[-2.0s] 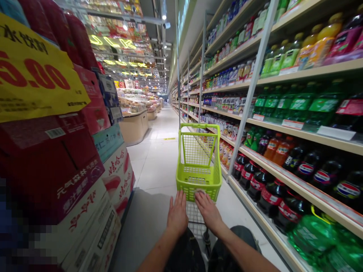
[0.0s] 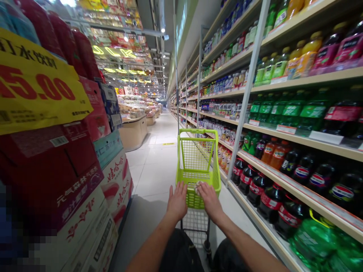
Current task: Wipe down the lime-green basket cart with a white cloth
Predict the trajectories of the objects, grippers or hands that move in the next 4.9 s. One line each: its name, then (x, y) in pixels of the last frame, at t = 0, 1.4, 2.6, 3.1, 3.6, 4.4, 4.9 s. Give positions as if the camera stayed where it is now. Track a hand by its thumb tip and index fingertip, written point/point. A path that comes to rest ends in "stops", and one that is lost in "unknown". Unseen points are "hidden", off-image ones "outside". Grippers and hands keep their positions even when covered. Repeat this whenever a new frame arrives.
white cloth: (199, 187) (201, 186) (218, 187) (213, 186) (206, 188) (199, 185) (204, 189)
left hand: (182, 203)/(184, 185) (187, 209)/(189, 189) (193, 212)/(193, 190) unknown
right hand: (205, 192)/(198, 186) (204, 197)/(198, 188) (219, 195)/(212, 186) (216, 196)/(209, 187) (211, 197)/(204, 186) (222, 199)/(215, 186) (213, 207)/(201, 200)

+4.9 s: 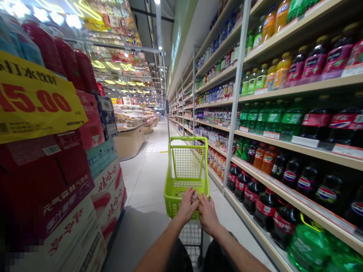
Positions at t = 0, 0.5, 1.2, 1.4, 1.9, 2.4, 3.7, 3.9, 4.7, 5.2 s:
white cloth: (195, 196) (187, 193) (198, 196) (182, 196) (188, 194) (194, 192) (180, 192) (192, 193) stops
left hand: (193, 201)/(195, 191) (189, 200)/(193, 192) (195, 202)/(199, 194) (184, 201)/(188, 193) (186, 201)/(190, 194) (195, 204)/(199, 195) (181, 200)/(185, 192) (190, 202)/(195, 195) (185, 202)/(190, 194) (189, 202)/(194, 195)
right hand: (204, 215)/(192, 207) (206, 208)/(199, 191) (214, 206)/(207, 192) (210, 205)/(204, 193) (206, 208)/(199, 195) (208, 208)/(202, 195) (207, 209)/(201, 195) (207, 210)/(200, 195) stops

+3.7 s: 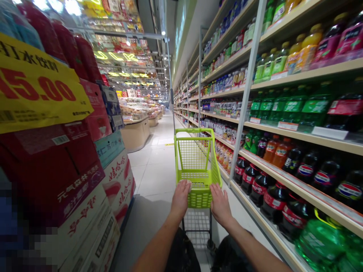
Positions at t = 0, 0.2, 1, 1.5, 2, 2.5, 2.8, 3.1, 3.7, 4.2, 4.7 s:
lime-green basket cart: (197, 169) (198, 170) (198, 170) (198, 171) (199, 172) (199, 170) (196, 173) (195, 175) (193, 178) stops
white cloth: (187, 184) (200, 185) (195, 184) (197, 184) (203, 191) (209, 179) (210, 181) (200, 177) (172, 164) (173, 164) (183, 168)
left hand: (188, 192)/(192, 184) (198, 193)/(202, 186) (193, 193)/(197, 186) (197, 194)/(202, 187) (203, 193)/(204, 193) (211, 186)/(213, 180) (202, 187)/(208, 180) (192, 183)/(200, 176) (169, 170)/(175, 163) (170, 172)/(176, 164) (179, 175)/(185, 167)
right hand: (216, 201)/(209, 187) (215, 202)/(208, 187) (213, 203)/(205, 188) (214, 202)/(206, 187) (226, 204)/(215, 188) (222, 195)/(217, 191) (228, 198)/(225, 197) (215, 196)/(213, 186) (225, 195)/(221, 182) stops

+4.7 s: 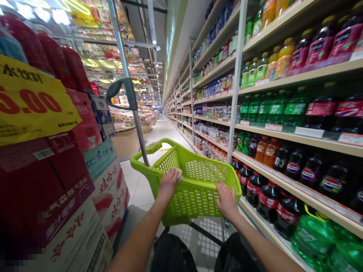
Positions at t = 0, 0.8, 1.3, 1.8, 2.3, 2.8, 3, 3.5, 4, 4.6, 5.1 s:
white cloth: (178, 175) (196, 185) (212, 180) (211, 179) (201, 178) (223, 178) (221, 179) (210, 178) (190, 178) (184, 175) (207, 178)
left hand: (174, 181)/(179, 173) (172, 191)/(175, 175) (177, 192)/(178, 174) (179, 193)/(181, 175) unknown
right hand: (220, 198)/(215, 184) (205, 190)/(197, 182) (214, 188)/(210, 183) (219, 186)/(211, 177) (211, 186)/(203, 175) (228, 187)/(223, 177) (221, 183)/(215, 176) (211, 184)/(206, 176) (191, 183)/(185, 174) (188, 184)/(179, 175) (215, 187)/(206, 178)

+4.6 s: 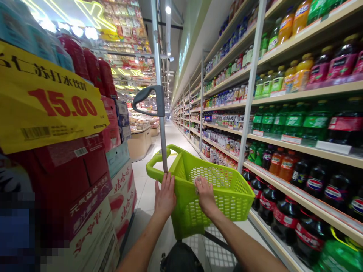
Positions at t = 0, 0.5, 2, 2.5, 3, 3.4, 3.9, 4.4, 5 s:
white cloth: (198, 181) (221, 187) (226, 190) (214, 194) (201, 204) (187, 195) (171, 197) (179, 190) (195, 180)
left hand: (171, 193)/(174, 177) (188, 198)/(191, 183) (204, 219)/(208, 204) (194, 217)/(197, 201) (181, 220)/(184, 202) (169, 220)/(172, 200) (158, 222)/(161, 201) (166, 209)/(169, 190) (177, 192)/(180, 176)
right hand: (202, 192)/(193, 181) (230, 197)/(220, 187) (235, 208)/(224, 197) (217, 208)/(208, 201) (201, 213)/(193, 207) (187, 207)/(181, 201) (169, 207)/(164, 202) (178, 200)/(172, 194) (200, 191)/(191, 185)

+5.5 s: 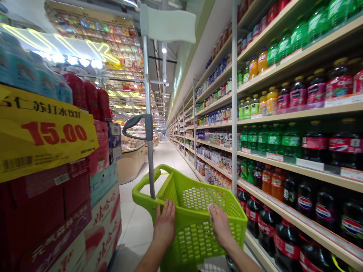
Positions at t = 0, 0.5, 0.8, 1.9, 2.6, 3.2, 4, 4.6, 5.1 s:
white cloth: (211, 209) (223, 212) (206, 211) (235, 214) (218, 213) (202, 213) (225, 213) (235, 215) (226, 214)
left hand: (171, 223)/(175, 205) (176, 228)/(179, 206) (178, 231)/(180, 208) (177, 234)/(180, 210) (179, 235)/(180, 209) stops
right hand: (213, 215)/(205, 207) (224, 217)/(217, 211) (212, 219)/(206, 212) (239, 224)/(230, 214) (225, 224)/(216, 214) (211, 226)/(202, 212) (225, 221)/(217, 211) (236, 226)/(228, 215) (227, 224)/(218, 214)

